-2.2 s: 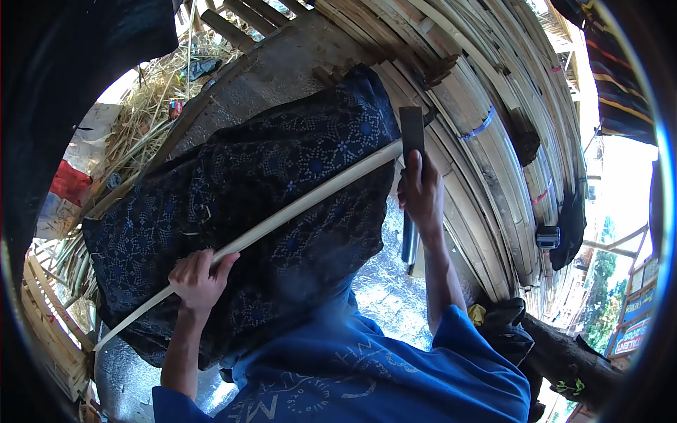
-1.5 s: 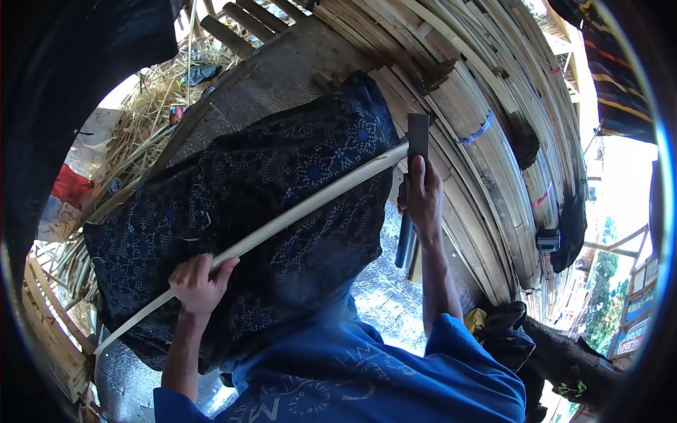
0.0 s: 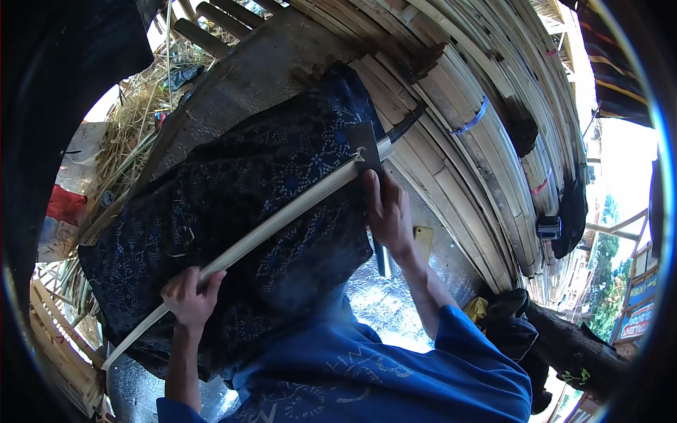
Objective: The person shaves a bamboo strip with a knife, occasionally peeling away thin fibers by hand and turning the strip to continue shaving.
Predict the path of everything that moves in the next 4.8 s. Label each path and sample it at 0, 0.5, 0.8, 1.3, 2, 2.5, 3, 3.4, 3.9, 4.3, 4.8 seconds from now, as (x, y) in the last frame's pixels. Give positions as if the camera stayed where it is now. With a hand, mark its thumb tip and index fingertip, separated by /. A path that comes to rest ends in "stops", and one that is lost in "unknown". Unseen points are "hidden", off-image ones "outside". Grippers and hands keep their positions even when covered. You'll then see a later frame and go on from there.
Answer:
long pale bamboo strip: (257, 237) (251, 242) (247, 246) (229, 256) (234, 241) (251, 203) (249, 202) (241, 211) (221, 228) (226, 231) (211, 244)
broad-bladed knife: (373, 195) (361, 207) (357, 212) (337, 234) (409, 173) (408, 146) (364, 178) (367, 175) (376, 190) (332, 209) (288, 251)
left hand: (224, 271)/(200, 280) (223, 272)/(199, 280) (223, 271)/(198, 281) (223, 271)/(200, 282) (248, 243)/(221, 253) (258, 212)/(228, 229) (256, 210)/(229, 224) (258, 213)/(231, 225) (216, 245)/(192, 248) (207, 260)/(188, 263) (209, 261)/(190, 265)
right hand: (368, 168)/(367, 175) (355, 183)/(358, 193) (351, 195)/(355, 200) (328, 216)/(334, 215) (410, 133)/(395, 156) (400, 110)/(390, 128) (353, 145)/(358, 161) (347, 147)/(350, 161) (362, 155)/(360, 170) (313, 183)/(328, 187) (269, 225)/(285, 231)

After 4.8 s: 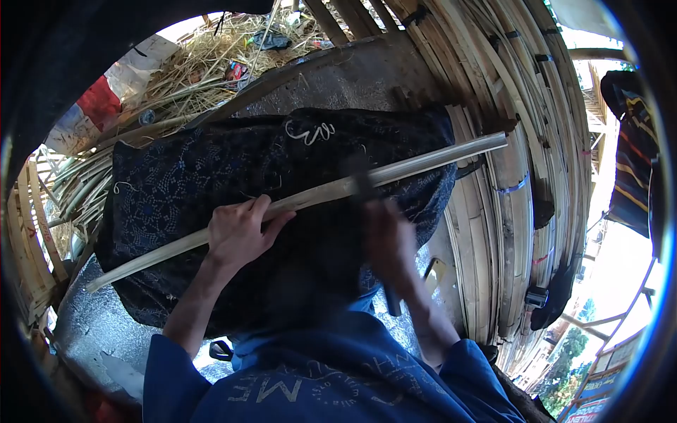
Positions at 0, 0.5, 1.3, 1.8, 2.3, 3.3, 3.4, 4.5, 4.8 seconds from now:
long pale bamboo strip: (299, 201) (309, 184) (345, 200) (336, 191) (335, 190) (315, 200) (318, 199) (342, 186) (340, 188)
broad-bladed knife: (376, 233) (471, 224) (468, 197) (468, 194) (463, 195) (435, 211) (438, 211) (448, 204) (470, 191)
left hand: (290, 216)/(263, 212) (247, 224)/(220, 221) (319, 222)/(297, 205) (299, 215)/(276, 207) (303, 213)/(274, 213) (268, 223)/(243, 225) (274, 223)/(247, 225) (320, 202)/(289, 210) (295, 213)/(271, 218)
right hand: (373, 204)/(374, 215) (482, 195)/(464, 208) (476, 178)/(463, 193) (475, 174)/(464, 188) (467, 175)/(459, 185) (438, 193)/(435, 201) (442, 192)/(438, 199) (453, 175)/(447, 188) (473, 163)/(460, 174)

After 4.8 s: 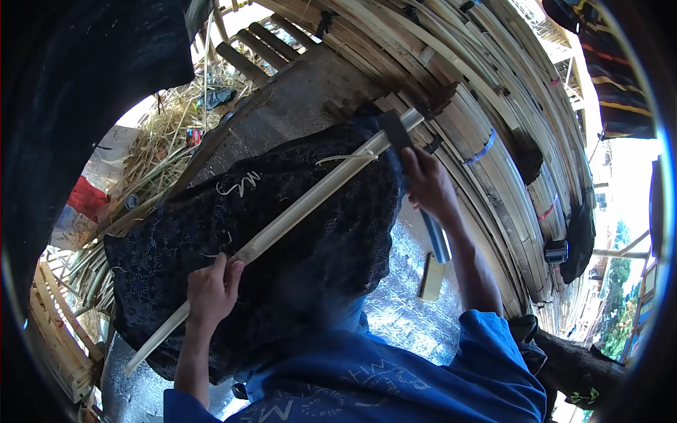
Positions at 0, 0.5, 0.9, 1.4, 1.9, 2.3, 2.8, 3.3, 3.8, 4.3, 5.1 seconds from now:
long pale bamboo strip: (280, 225) (281, 227) (278, 233) (279, 235) (268, 244) (262, 253) (261, 255) (255, 260) (252, 263) (283, 241) (333, 192)
broad-bladed knife: (416, 180) (420, 176) (381, 213) (421, 200) (353, 242) (368, 237) (351, 244) (370, 236) (304, 284) (399, 225) (419, 193)
left hand: (243, 260)/(230, 269) (243, 258)/(233, 271) (244, 256)/(232, 267) (247, 264)/(235, 277) (244, 266)/(233, 275) (246, 269)/(235, 277) (233, 276)/(224, 289) (205, 290)/(200, 301) (204, 293)/(202, 303) (287, 235)/(276, 248) (272, 248)/(255, 253)
right hand: (405, 150)/(401, 166) (412, 144)/(406, 164) (361, 186)/(366, 190) (403, 176)/(402, 191) (342, 225)/(348, 232) (356, 209)/(359, 222) (342, 220)/(347, 229) (360, 208)/(361, 225) (288, 266)/(298, 268) (399, 194)/(387, 212) (415, 160)/(408, 176)

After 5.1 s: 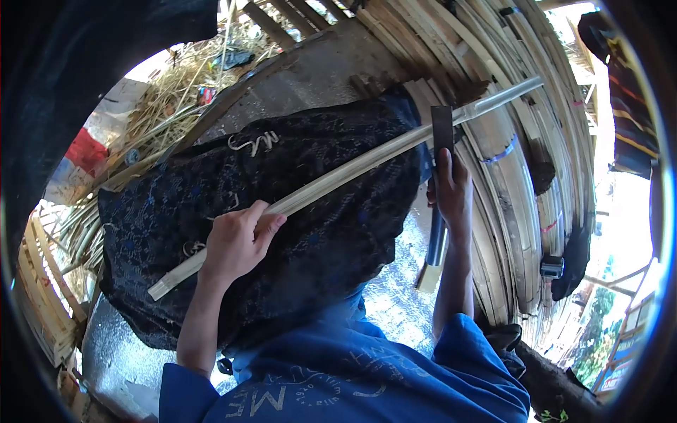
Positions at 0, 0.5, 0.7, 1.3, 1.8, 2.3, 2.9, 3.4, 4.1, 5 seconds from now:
long pale bamboo strip: (358, 166) (375, 160) (373, 164) (375, 168) (370, 186) (374, 183) (364, 178) (342, 193) (335, 190) (316, 183)
broad-bladed knife: (442, 182) (380, 215) (419, 205) (379, 226) (428, 206) (408, 213) (464, 183) (449, 178) (437, 176) (418, 183)
left hand: (284, 217)/(263, 220) (290, 217)/(266, 225) (286, 217)/(260, 230) (280, 228)/(254, 238) (271, 240)/(247, 247) (274, 238)/(249, 245) (290, 221)/(263, 226) (222, 246)/(206, 254) (184, 277)/(179, 294) (212, 257)/(203, 251)
right hand: (444, 148)/(433, 163) (377, 195)/(383, 205) (419, 175)/(416, 189) (374, 203)/(378, 209) (426, 178)/(420, 190) (408, 189)/(403, 197) (469, 150)/(456, 167) (451, 144)/(440, 162) (445, 144)/(427, 129) (420, 150)/(409, 166)

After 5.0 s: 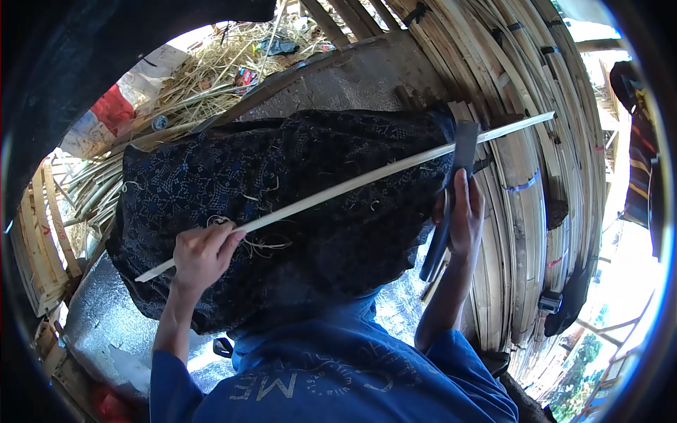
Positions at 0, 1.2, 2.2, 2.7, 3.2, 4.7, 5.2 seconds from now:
long pale bamboo strip: (362, 181) (396, 184) (388, 187) (372, 190) (355, 196) (290, 220) (281, 227)
broad-bladed knife: (455, 198) (450, 206) (399, 232) (463, 204) (346, 249) (313, 247) (267, 266)
left hand: (243, 234)/(234, 227) (259, 231)/(254, 226) (236, 241)/(238, 233) (211, 250)/(208, 245) (212, 247)/(210, 242) (184, 267)/(174, 264) (188, 266)/(175, 264)
right hand: (462, 168)/(448, 180) (451, 180)/(443, 191) (397, 211)/(396, 221) (467, 168)/(455, 183) (335, 226)/(347, 233) (298, 228)/(309, 238) (252, 253)/(265, 256)

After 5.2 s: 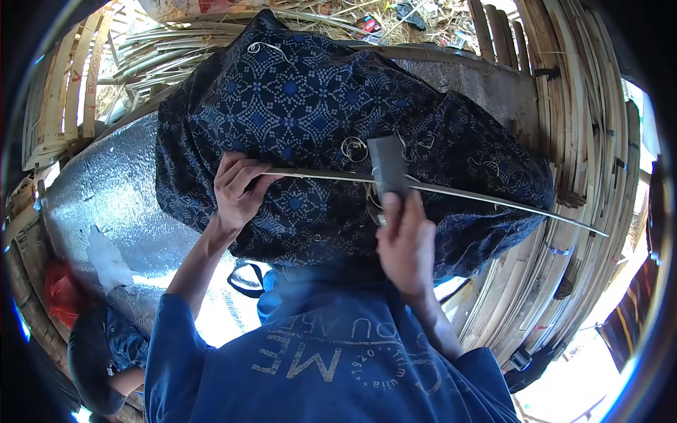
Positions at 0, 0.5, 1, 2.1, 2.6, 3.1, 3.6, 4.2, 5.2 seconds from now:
long pale bamboo strip: (423, 186) (441, 195) (451, 194) (521, 198) (532, 204) (521, 198) stops
broad-bladed knife: (398, 217) (472, 227) (420, 217) (505, 244) (504, 234) (473, 224) (486, 233) (524, 227) (431, 221)
left hand: (277, 174)/(267, 166) (311, 191)/(302, 179) (326, 189)/(316, 182) (436, 182)/(440, 173) (428, 172)/(430, 166) (423, 177)/(420, 171) (422, 187)/(420, 182) (431, 185)/(422, 179) (413, 186)/(410, 182)
right hand: (392, 197)/(395, 206) (483, 202)/(469, 211) (412, 197)/(416, 207) (513, 240)/(500, 234) (511, 230)/(496, 231) (477, 227)/(477, 224) (494, 233)/(479, 230) (531, 216)/(517, 216) (434, 232)/(439, 228)

